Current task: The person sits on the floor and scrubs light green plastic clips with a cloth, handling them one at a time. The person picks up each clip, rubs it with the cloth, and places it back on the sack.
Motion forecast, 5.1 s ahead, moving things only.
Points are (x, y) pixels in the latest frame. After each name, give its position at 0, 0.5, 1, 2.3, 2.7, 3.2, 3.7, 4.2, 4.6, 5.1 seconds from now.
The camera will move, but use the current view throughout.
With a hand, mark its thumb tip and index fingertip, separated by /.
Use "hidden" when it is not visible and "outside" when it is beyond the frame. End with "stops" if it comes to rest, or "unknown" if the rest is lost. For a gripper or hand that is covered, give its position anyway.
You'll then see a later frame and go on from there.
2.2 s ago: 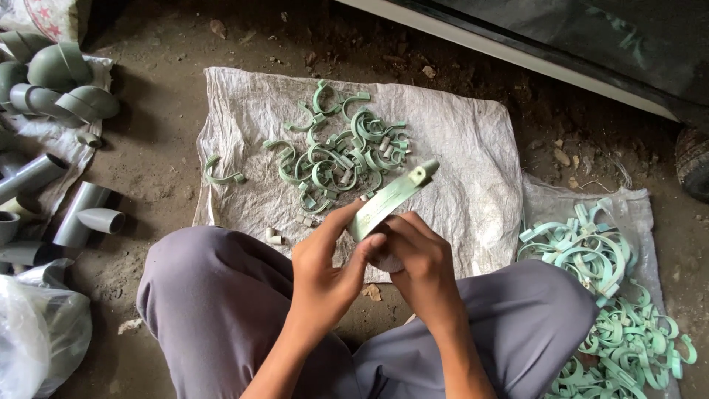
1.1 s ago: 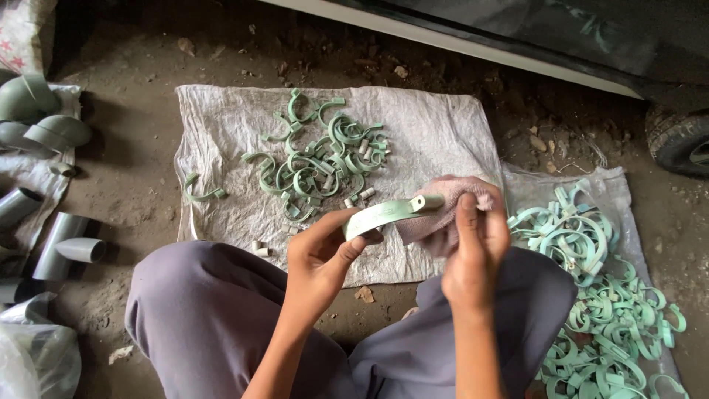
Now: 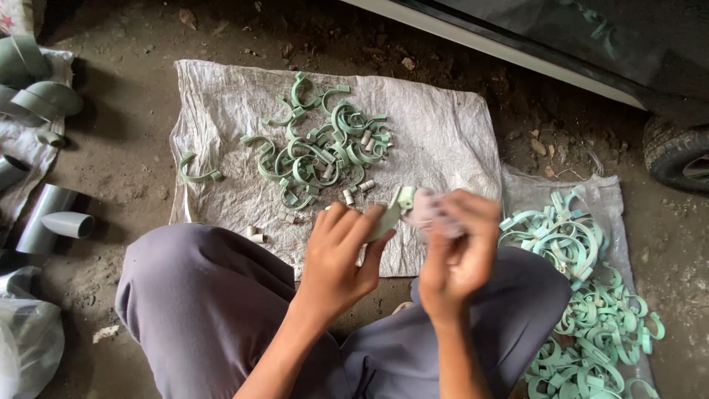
large light green plastic pipe clip: (388, 215) (357, 209) (339, 185) (346, 209) (352, 195) (362, 202) (366, 208) (373, 211) (375, 210) (380, 208)
pink cloth: (435, 215) (385, 208) (456, 214) (383, 210) (407, 223) (404, 215) (401, 220) (413, 218) (400, 223) (424, 213)
left hand: (387, 231)/(389, 212) (358, 216)/(356, 201) (340, 202)/(331, 185) (349, 226)/(345, 200) (345, 207)/(350, 189) (362, 214)/(361, 192) (366, 224)/(364, 198) (377, 231)/(372, 204) (375, 230)/(372, 210) (379, 229)/(377, 207)
right hand: (438, 220)/(444, 203) (393, 212)/(382, 214) (442, 213)/(456, 187) (383, 210)/(375, 206) (413, 204)/(395, 200) (424, 195)/(401, 193) (418, 197)/(405, 201) (434, 192)/(418, 197) (429, 205)/(402, 208) (448, 202)/(426, 191)

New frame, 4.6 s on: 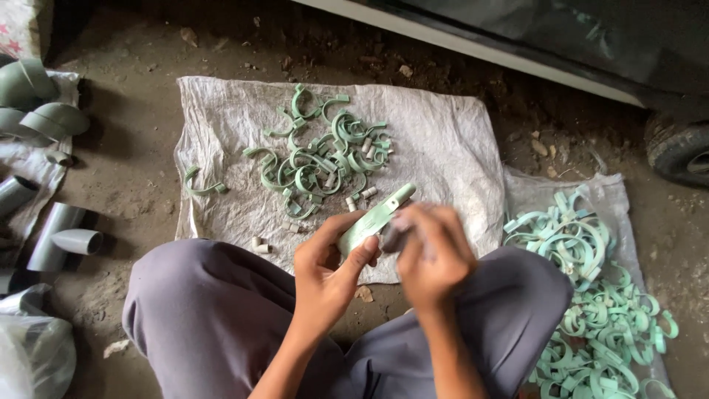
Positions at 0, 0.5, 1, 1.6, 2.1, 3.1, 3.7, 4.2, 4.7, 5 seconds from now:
large light green plastic pipe clip: (373, 221) (378, 218) (385, 228) (381, 237) (359, 228) (342, 226) (354, 228) (343, 231) (355, 233) (364, 236)
pink cloth: (399, 233) (423, 221) (433, 227) (428, 228) (401, 229) (387, 226) (401, 229) (408, 237) (400, 233) (399, 242)
left hand: (374, 240)/(370, 220) (379, 240)/(376, 217) (375, 240)/(391, 227) (392, 242)/(392, 224) (368, 228)/(365, 208) (354, 232)/(346, 210) (358, 237)/(357, 216) (347, 237)/(348, 219) (367, 242)/(361, 218) (378, 247)/(370, 219)
right hand: (427, 213)/(400, 217) (446, 209)/(423, 200) (448, 209)/(438, 186) (426, 212)/(422, 197) (410, 222)/(380, 217) (388, 220)/(364, 212) (408, 218)/(393, 202) (414, 232)/(412, 223) (408, 220)/(394, 213) (412, 227)/(388, 225)

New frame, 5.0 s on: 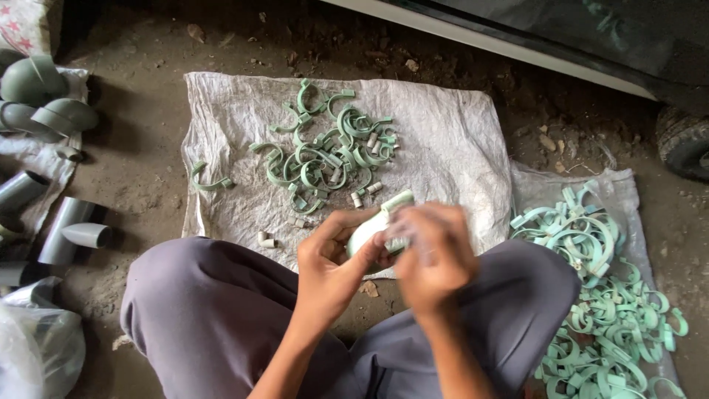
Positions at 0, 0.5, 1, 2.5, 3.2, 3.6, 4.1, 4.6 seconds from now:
large light green plastic pipe clip: (372, 227) (380, 238) (385, 242) (386, 234) (388, 233) (380, 233) (344, 220) (316, 204)
pink cloth: (408, 233) (427, 228) (426, 234) (444, 227) (442, 222) (426, 230) (462, 237) (415, 222)
left hand: (386, 238)/(379, 211) (398, 248)/(392, 227) (398, 251)/(394, 229) (399, 243)/(396, 225) (401, 239)/(398, 222) (396, 237)/(393, 218) (364, 244)/(385, 234) (351, 247)/(386, 228)
right hand: (420, 219)/(397, 215) (453, 216)/(426, 202) (444, 233)/(412, 230) (452, 223)/(424, 209) (450, 220)/(427, 199) (418, 214)/(405, 212) (454, 226)/(448, 217) (412, 224)/(400, 187)

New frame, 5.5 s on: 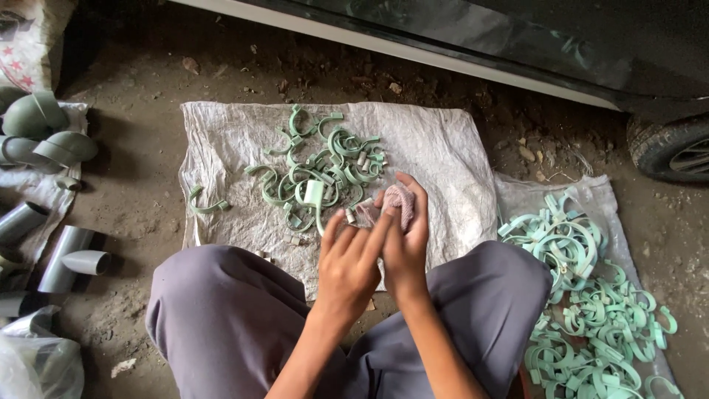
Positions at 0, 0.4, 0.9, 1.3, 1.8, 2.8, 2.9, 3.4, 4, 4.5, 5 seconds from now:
large light green plastic pipe clip: (320, 216) (340, 225) (363, 221) (386, 217) (372, 271) (359, 256) (362, 271) (397, 214) (425, 199) (427, 193) (415, 192)
pink cloth: (392, 206) (404, 204) (444, 197) (452, 205) (441, 225) (424, 205) (414, 213) (446, 210) (492, 213) (504, 210) (450, 208)
left hand: (359, 238)/(389, 210) (384, 239)/(415, 221) (393, 240)/(402, 229) (376, 234)/(354, 194) (355, 222)/(379, 205) (358, 215)/(366, 206) (361, 217)/(365, 205) (389, 218)/(384, 196) (438, 264)/(408, 204) (425, 252)/(412, 230) (395, 237)/(399, 232)
right hand: (396, 209)/(395, 185) (404, 193)/(406, 170) (452, 183)/(454, 162) (468, 193)/(442, 171) (467, 202)/(444, 194) (415, 212)/(443, 179) (388, 222)/(424, 179) (427, 199)/(446, 185) (478, 191)/(498, 196) (517, 193)/(519, 175) (444, 204)/(450, 194)

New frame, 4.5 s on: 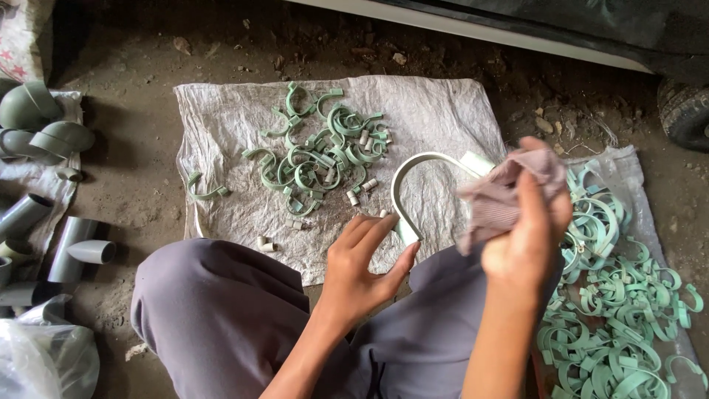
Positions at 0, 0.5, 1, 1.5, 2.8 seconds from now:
large light green plastic pipe clip: (418, 177) (405, 176) (382, 175) (393, 188) (392, 166)
pink cloth: (506, 194) (445, 193) (410, 194) (421, 191) (396, 215)
left hand: (416, 243)/(401, 218) (382, 227)/(388, 220) (375, 245)/(378, 229) (374, 247)/(383, 226) (370, 223)/(377, 203)
right hand: (521, 174)/(525, 153) (436, 189)/(445, 176) (395, 184)/(383, 172) (414, 177)/(408, 172) (380, 220)/(366, 222)

